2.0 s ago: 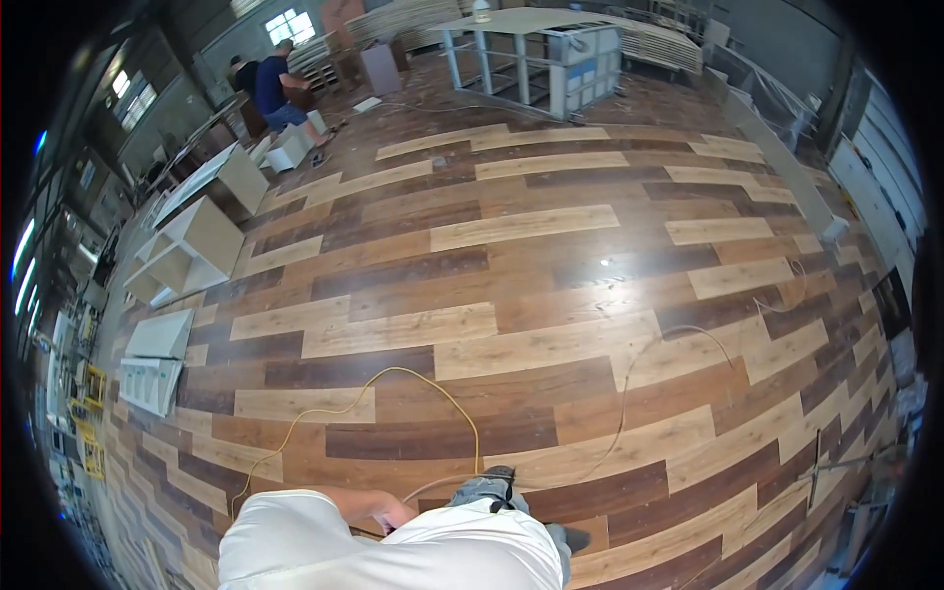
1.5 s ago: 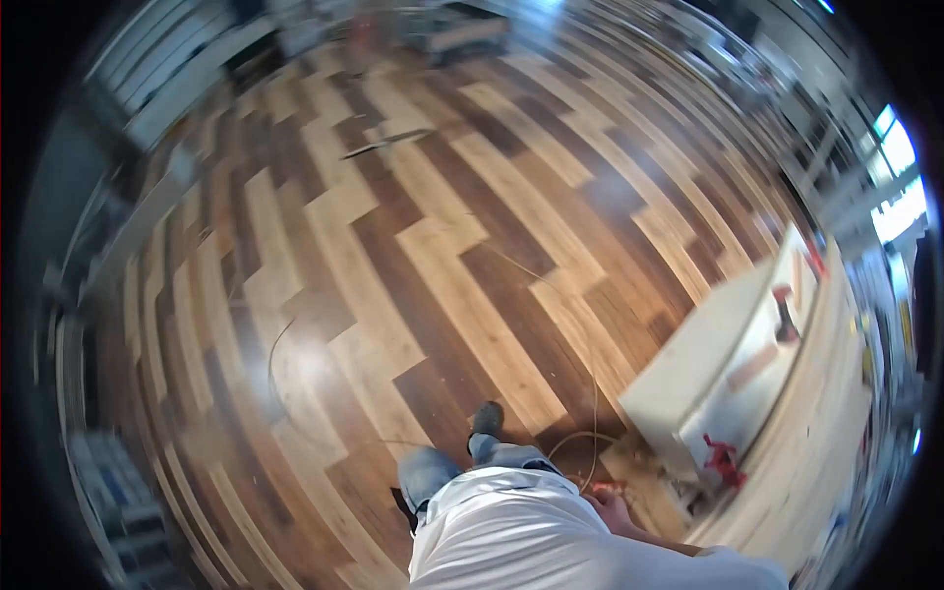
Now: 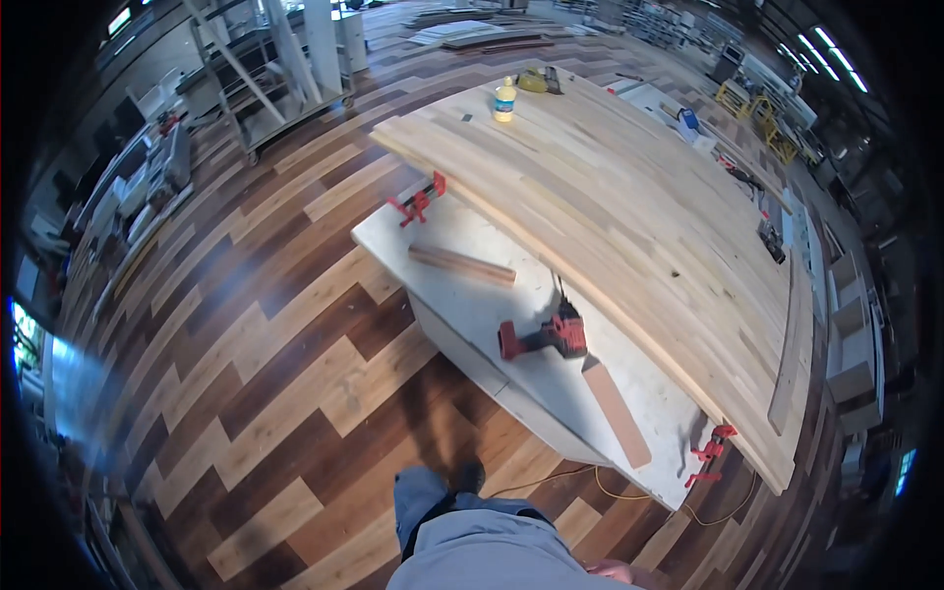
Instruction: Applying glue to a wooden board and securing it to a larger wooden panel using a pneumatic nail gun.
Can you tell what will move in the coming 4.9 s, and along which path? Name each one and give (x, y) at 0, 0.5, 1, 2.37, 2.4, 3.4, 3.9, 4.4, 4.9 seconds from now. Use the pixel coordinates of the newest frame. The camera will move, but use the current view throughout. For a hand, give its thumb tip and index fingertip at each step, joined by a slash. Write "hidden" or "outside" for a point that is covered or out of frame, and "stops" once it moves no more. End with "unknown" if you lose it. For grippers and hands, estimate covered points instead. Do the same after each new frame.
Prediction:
yellow glue bottle with blue label: (504, 100) (504, 100) (503, 97) (514, 429) (508, 458) outside outside (821, 542) (849, 467)
long flat wooden board: (792, 342) (792, 342) (792, 342) (792, 342) (792, 342) (792, 342) (786, 334) (773, 309) (791, 335)
left hand: (399, 555)/(406, 552) (354, 353)/(363, 360) (509, 119)/(499, 112) (497, 430)/(540, 404) (489, 454)/(533, 432) outside (778, 438)/(780, 416) (758, 406)/(756, 377) (783, 438)/(788, 412)
right hand: (597, 582)/(585, 577) (552, 492)/(543, 496) (483, 461)/(475, 471) (370, 528)/(387, 532) (375, 531)/(394, 536) outside outside (809, 541)/(810, 546) (837, 473)/(840, 468)

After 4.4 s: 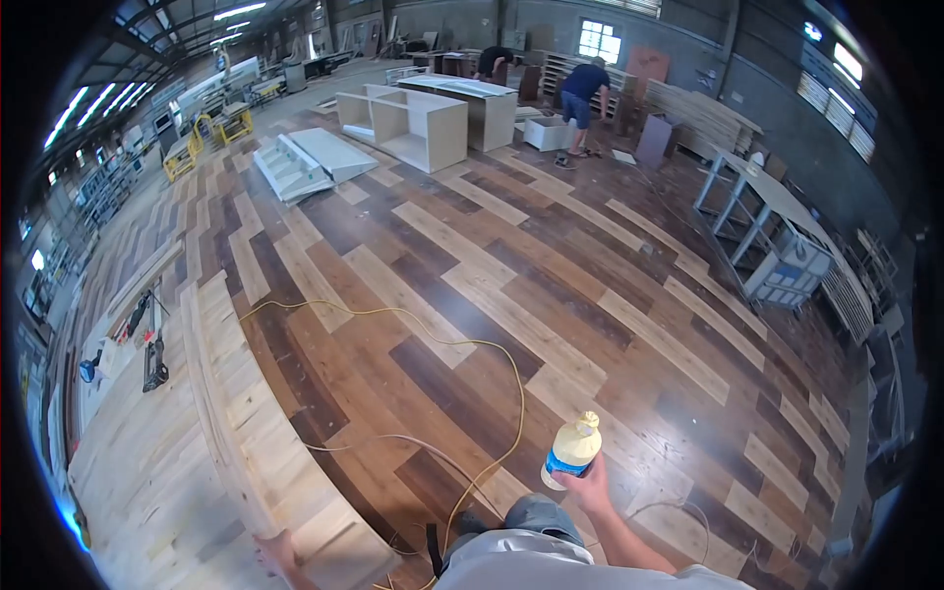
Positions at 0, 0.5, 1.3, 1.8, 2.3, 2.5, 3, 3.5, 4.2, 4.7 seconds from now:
yellow glue bottle with blue label: (572, 451) (455, 292) (294, 293) (217, 389) (280, 492) (293, 503) (306, 512) (313, 513) (291, 523) (278, 480)
long flat wooden board: (214, 413) (236, 402) (242, 385) (251, 419) stops
left hand: (288, 539)/(252, 537) (329, 519)/(288, 515) (348, 514)/(310, 514) (418, 442)/(422, 454) (464, 386)/(467, 390) (461, 403)/(465, 407) (465, 405)/(467, 407) (466, 403)/(468, 407) (467, 407)/(469, 409) (470, 409)/(473, 413)
right hand: (552, 475)/(575, 440) (460, 334)/(461, 306) (324, 319)/(310, 305) (251, 384)/(228, 400) (270, 473)/(262, 494) (276, 481)/(269, 503) (283, 487)/(276, 507) (287, 490)/(278, 507) (273, 501)/(260, 510) (267, 457)/(256, 468)

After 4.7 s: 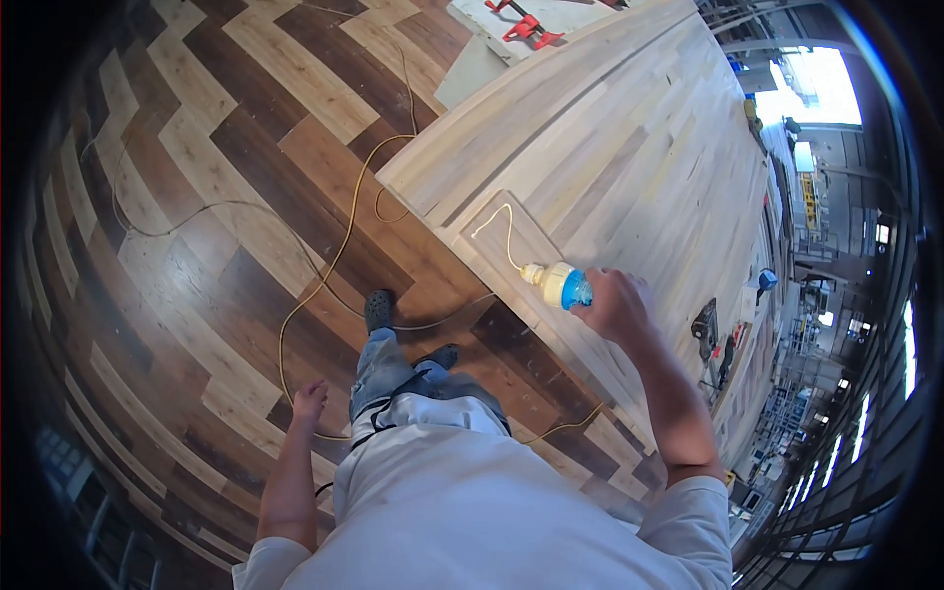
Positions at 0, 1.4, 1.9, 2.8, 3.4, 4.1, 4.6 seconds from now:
yellow glue bottle with blue label: (563, 286) (596, 358) (621, 360) (632, 401) (651, 407) (657, 424) (663, 439)
left hand: (325, 387)/(323, 380) (331, 381)/(328, 371) (338, 379)/(335, 369) (366, 381)/(362, 368) (384, 382)/(378, 369) (414, 359)/(407, 346) (450, 360)/(441, 346)
right hand: (577, 304)/(591, 284) (604, 380)/(616, 367) (623, 381)/(634, 373) (632, 418)/(641, 412) (649, 422)/(657, 420) (656, 439)/(660, 438) (660, 453)/(667, 449)

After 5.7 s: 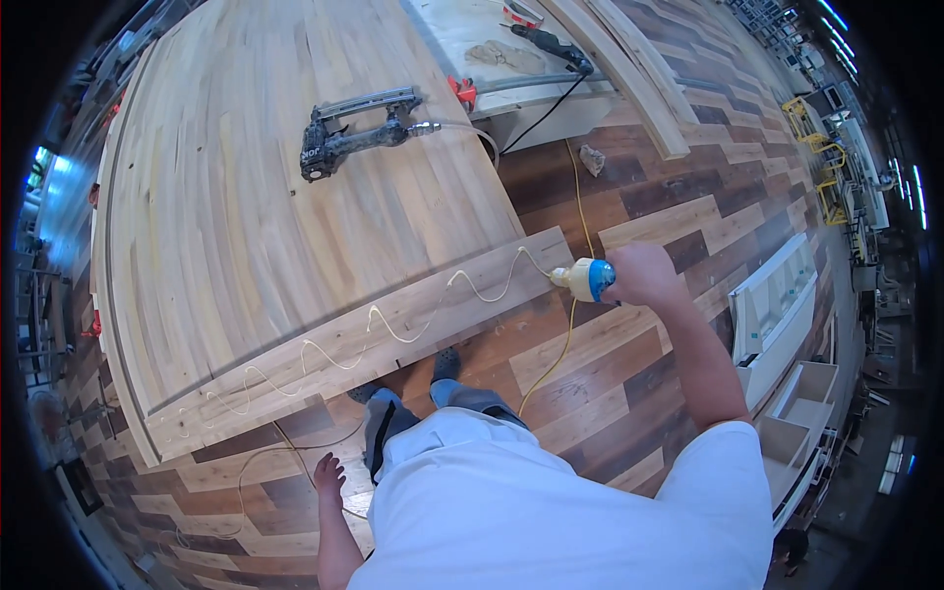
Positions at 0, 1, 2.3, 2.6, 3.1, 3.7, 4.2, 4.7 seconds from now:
yellow glue bottle with blue label: (592, 280) (616, 300) (613, 291) (606, 127) (518, 14) (495, 19) stops
crumpled beige rag: (504, 58) (504, 58) (504, 58) (504, 58) (504, 58) (504, 58) (493, 110) (460, 202)
left hand: (335, 460)/(331, 453) (343, 459)/(340, 451) (349, 455)/(348, 447) (379, 459)/(375, 453) (514, 494)/(509, 491) (581, 476)/(579, 475) (592, 455)/(584, 456) (607, 456)/(599, 455)
right hand: (612, 295)/(619, 275) (619, 321)/(629, 303) (618, 310)/(619, 274) (599, 149)/(607, 125) (502, 26)/(520, 17) (520, 65)/(524, 66) (505, 102)/(499, 97) (488, 239)/(471, 245)

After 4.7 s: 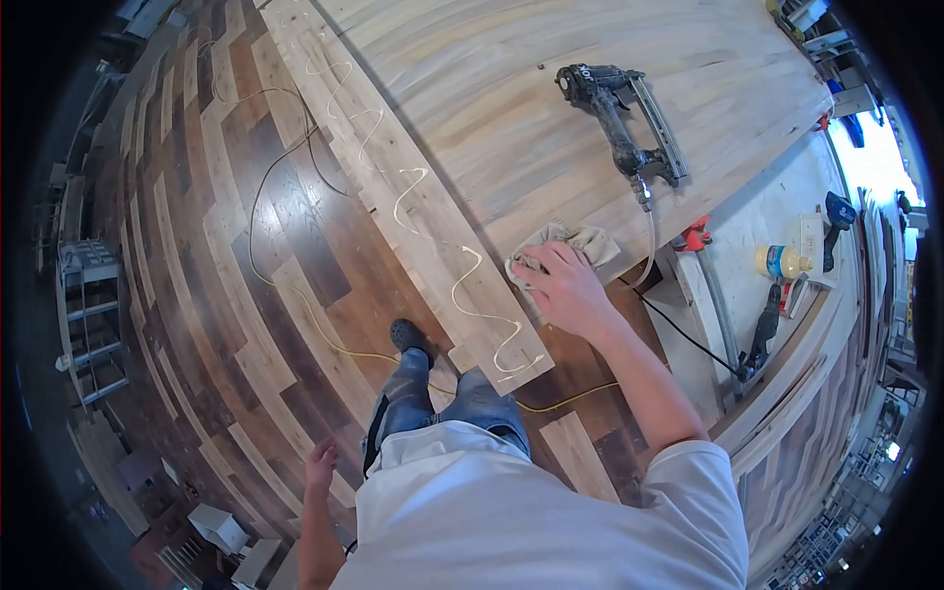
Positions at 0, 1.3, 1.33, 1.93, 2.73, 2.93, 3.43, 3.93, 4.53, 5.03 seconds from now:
long flat wooden board: (398, 186) (398, 186) (398, 186) (398, 186) (398, 186) (398, 186) (404, 173) (402, 177) (393, 170) (390, 125)
crumpled beige rag: (568, 248) (576, 253) (577, 254) (605, 279) (753, 270) stops
left hand: (332, 448)/(333, 439) (329, 443)/(330, 435) (330, 445)/(332, 437) (331, 441)/(332, 432) (328, 421)/(326, 411) (328, 419)/(327, 411) (315, 357)/(317, 346) (313, 360)/(315, 347) (340, 235)/(353, 219) (297, 86)/(333, 74)
right hand: (531, 286)/(521, 268) (539, 309)/(533, 303) (537, 308)/(531, 302) (567, 326)/(558, 322) (660, 327)/(662, 317) (609, 365)/(594, 355) (547, 381)/(569, 352) (500, 378)/(564, 351) (505, 400)/(593, 375) (528, 454)/(631, 414)

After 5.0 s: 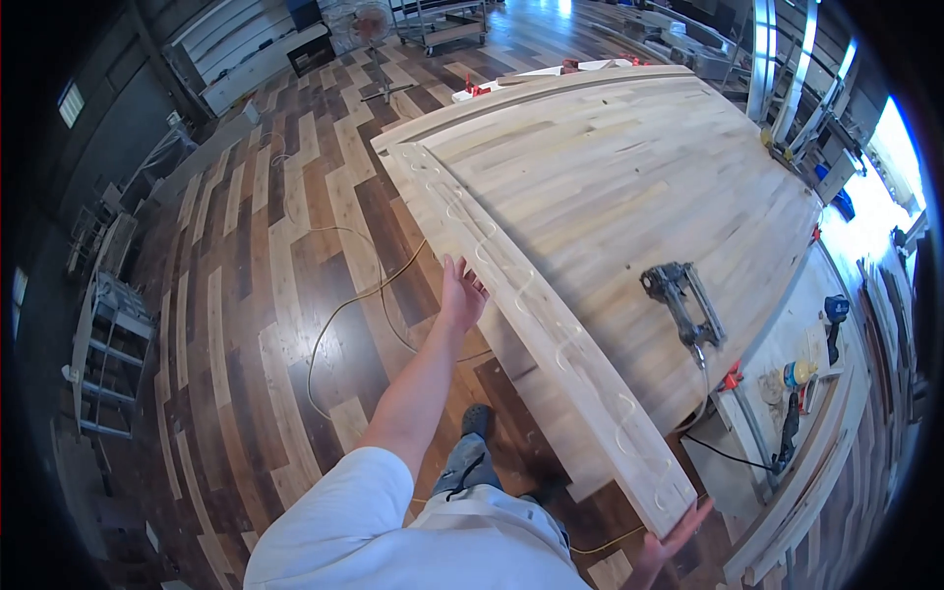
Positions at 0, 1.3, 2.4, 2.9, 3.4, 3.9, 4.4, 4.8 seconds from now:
long flat wooden board: (531, 310) (489, 302) (488, 298) (486, 295) (493, 331) (499, 350) (504, 346) (502, 314)
left hand: (451, 256)/(475, 252) (463, 228)/(422, 231) (468, 230)/(423, 225) (466, 229)/(421, 223) (456, 227)/(419, 224) (438, 238)/(438, 244) (428, 247)/(432, 253) (403, 373)/(405, 373)
right hand: (653, 535)/(710, 500) (630, 528)/(611, 532) (608, 509)/(601, 522) (605, 506)/(599, 520) (601, 494)/(600, 511) (604, 495)/(598, 515) (603, 499)/(597, 516) (604, 492)/(629, 489)

